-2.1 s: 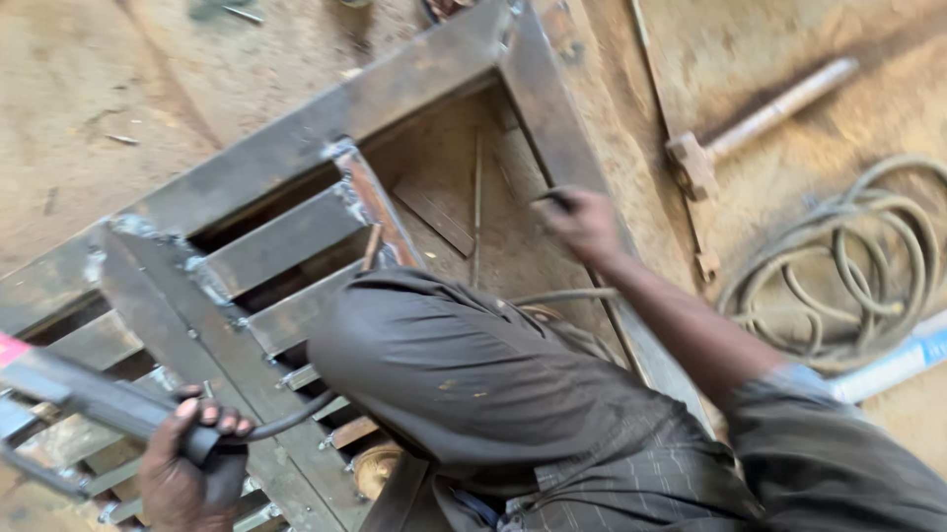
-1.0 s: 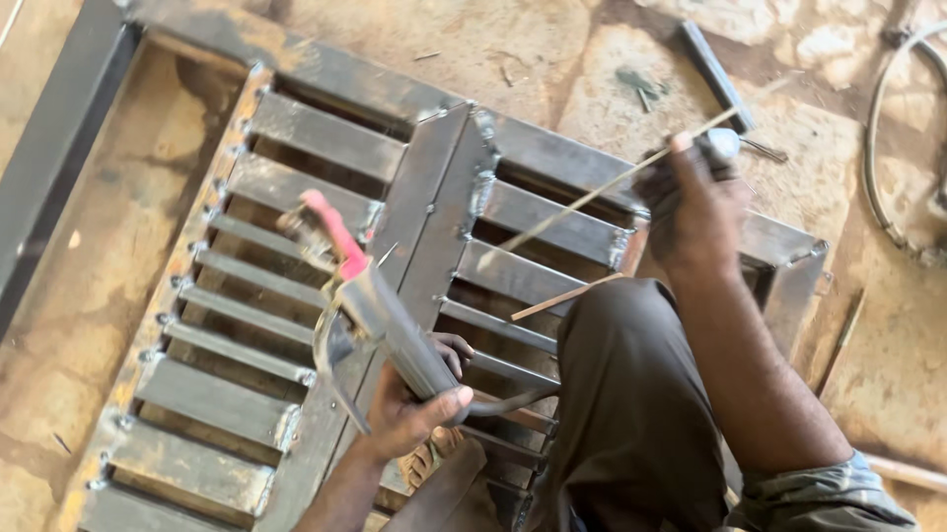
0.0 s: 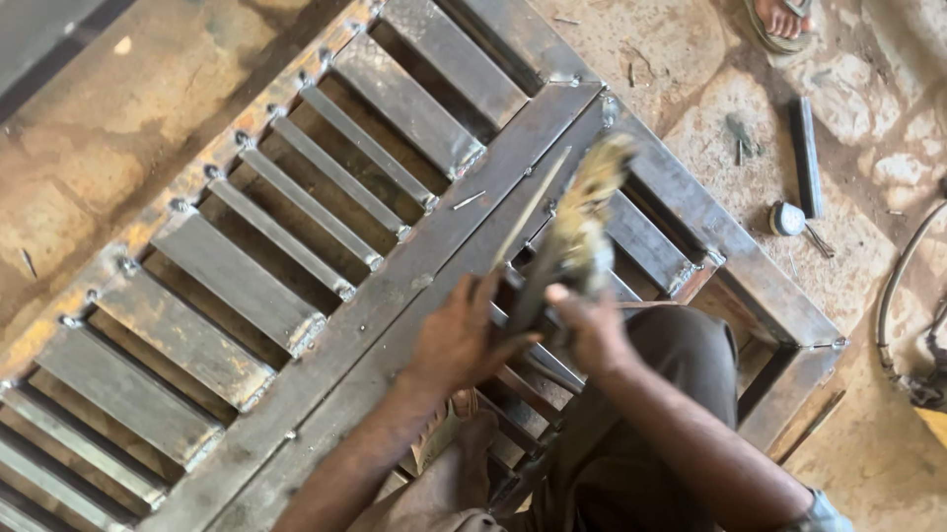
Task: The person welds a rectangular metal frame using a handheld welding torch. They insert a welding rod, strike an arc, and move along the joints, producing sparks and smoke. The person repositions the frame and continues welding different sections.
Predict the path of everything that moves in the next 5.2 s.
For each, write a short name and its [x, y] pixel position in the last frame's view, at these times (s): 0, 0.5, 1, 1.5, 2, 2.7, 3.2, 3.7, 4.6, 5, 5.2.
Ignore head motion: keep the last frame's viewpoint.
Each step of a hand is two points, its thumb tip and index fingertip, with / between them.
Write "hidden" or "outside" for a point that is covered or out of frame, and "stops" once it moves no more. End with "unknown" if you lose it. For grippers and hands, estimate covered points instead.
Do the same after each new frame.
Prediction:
welding electrode holder: [567, 244] [554, 305] [567, 307] [571, 297] [562, 295] [569, 309] [605, 299] [587, 310] [572, 300] [575, 309] [633, 289]
welding rod: [518, 229] [341, 306] [362, 313] [388, 333] [383, 330] [375, 295] [368, 298] [383, 310] [396, 339] [366, 323] [395, 236]
left hand: [522, 340]/[490, 272] [346, 317]/[338, 294] [395, 316]/[381, 290] [404, 345]/[401, 325] [394, 346]/[401, 311] [409, 316]/[436, 279] [408, 292]/[406, 272] [457, 298]/[446, 272] [459, 327]/[449, 304] [388, 333]/[406, 293] [411, 308]/[385, 261]
right hand: [551, 297]/[565, 251] [572, 379]/[567, 292] [606, 354]/[577, 328] [582, 363]/[578, 317] [585, 366]/[589, 286] [590, 360]/[595, 279] [662, 322]/[591, 311] [651, 342]/[595, 314] [588, 365]/[588, 296] [617, 369]/[605, 301] [704, 343]/[638, 281]

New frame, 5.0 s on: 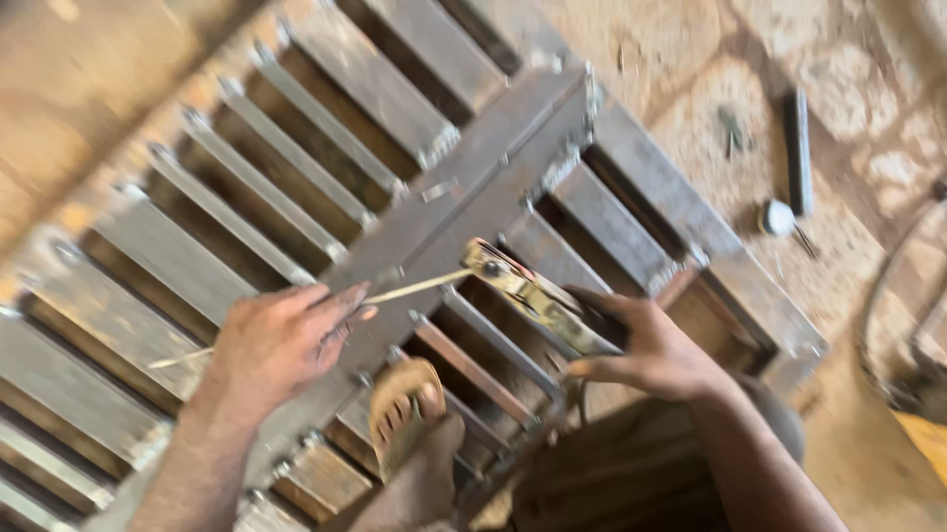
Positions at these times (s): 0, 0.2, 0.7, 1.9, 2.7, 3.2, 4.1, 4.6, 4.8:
welding electrode holder: [543, 304] [603, 286] [609, 212] [766, 176] [680, 281] [705, 282] [668, 315] stops
welding rod: [314, 315] [339, 222] [593, 9] outside [587, 146] [630, 163] [554, 190] [564, 194] [561, 188]
left hand: [341, 325]/[360, 284] [340, 307]/[301, 255] [552, 377]/[523, 312] [483, 367]/[479, 288] [495, 414]/[500, 362] [495, 445]/[499, 384] [460, 457]/[506, 383] stops
right hand: [582, 371]/[576, 297] [673, 348]/[611, 276] [632, 206]/[590, 215] [771, 218]/[744, 186] [646, 373]/[715, 268] [660, 370]/[738, 267] [645, 408]/[697, 298] [644, 401]/[698, 296] [644, 400]/[696, 295]

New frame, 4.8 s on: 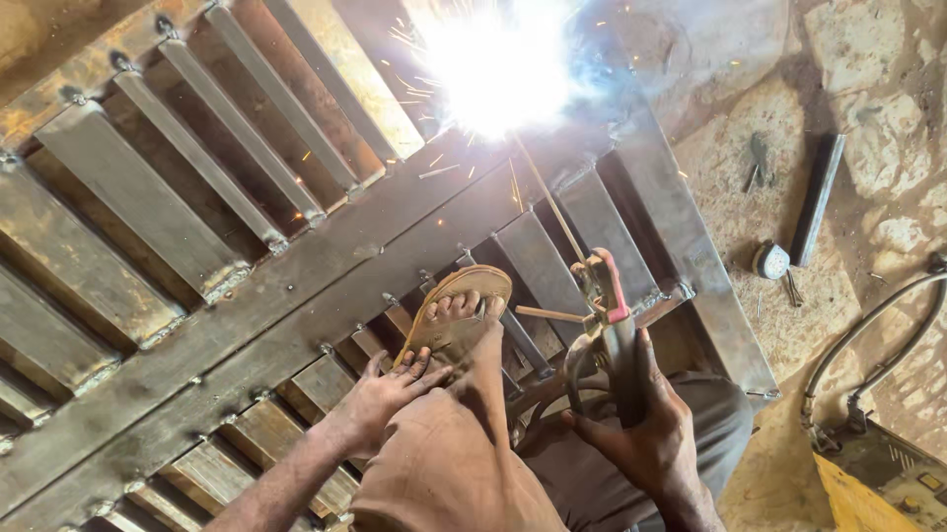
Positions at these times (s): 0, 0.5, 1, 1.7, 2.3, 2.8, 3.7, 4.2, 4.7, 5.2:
welding electrode holder: [617, 337] [618, 336] [616, 333] [613, 330] [645, 302] [630, 302] [641, 299] [628, 296] stops
welding rod: [542, 186] [541, 180] [538, 176] [537, 174] [589, 141] [575, 144] [595, 161] [575, 144] stops
left hand: [389, 432]/[447, 367] [390, 431]/[447, 366] [389, 432]/[447, 366] [389, 437]/[443, 367] [534, 324]/[526, 317] [540, 309]/[529, 305] stops
right hand: [570, 419]/[647, 329] [573, 418]/[646, 330] [570, 416]/[645, 328] [567, 412]/[644, 320] [586, 388]/[683, 304] [574, 380]/[666, 296] [576, 378]/[675, 294] [572, 377]/[664, 290] stops

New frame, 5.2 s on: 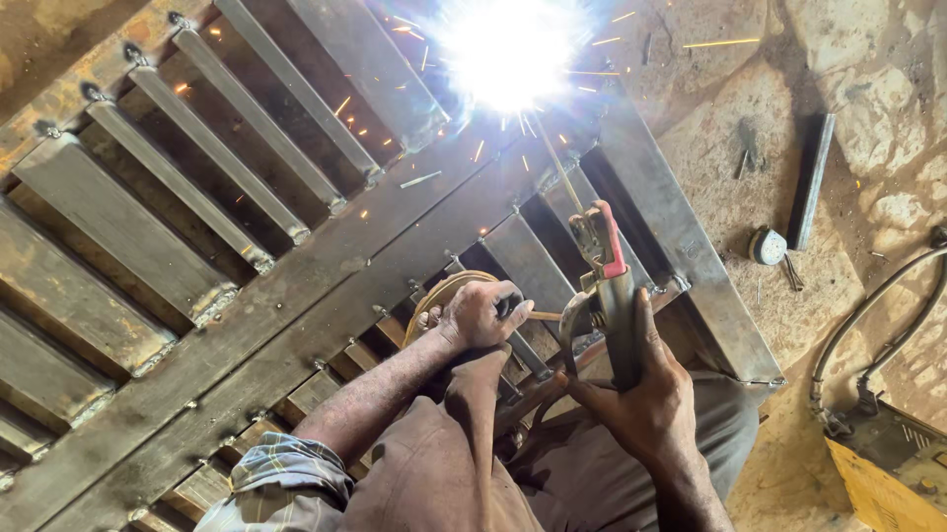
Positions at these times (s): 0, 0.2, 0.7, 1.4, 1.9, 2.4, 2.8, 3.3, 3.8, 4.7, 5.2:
welding rod: [550, 148] [549, 147] [550, 148] [579, 161] [546, 152] [540, 151] [541, 151] [541, 150] [572, 157] [545, 144] [543, 144]
left hand: [528, 306]/[517, 305] [528, 306]/[517, 305] [530, 321]/[513, 319] [532, 319]/[523, 315] [532, 318]/[520, 315] [531, 315]/[520, 312] [531, 317]/[517, 315] [531, 330]/[512, 329] stops

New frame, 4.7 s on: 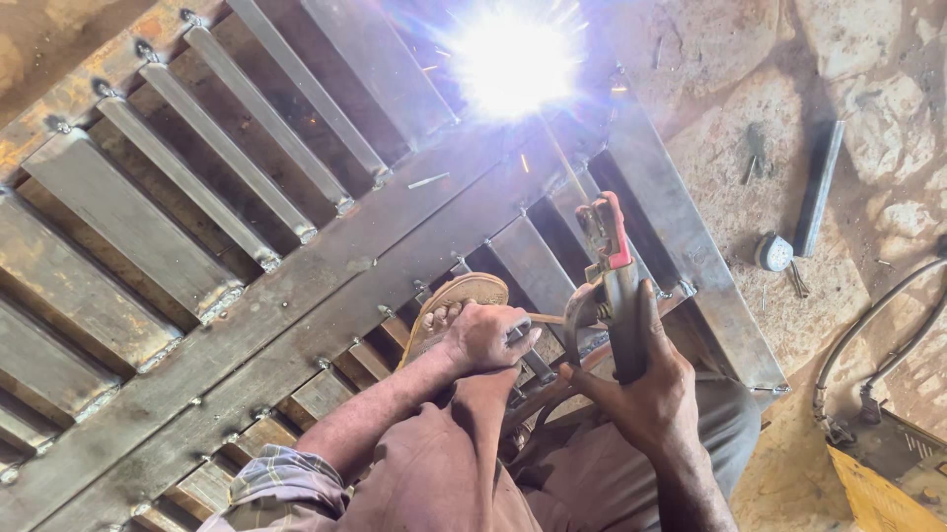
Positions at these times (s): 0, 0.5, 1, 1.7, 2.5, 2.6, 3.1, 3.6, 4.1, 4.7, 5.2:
right hand: [566, 374]/[654, 282] [566, 375]/[651, 280] [568, 374]/[650, 279] [567, 372]/[651, 274] [563, 373]/[646, 276] [564, 369]/[631, 270] [562, 376]/[648, 282] [556, 373]/[638, 276] stops

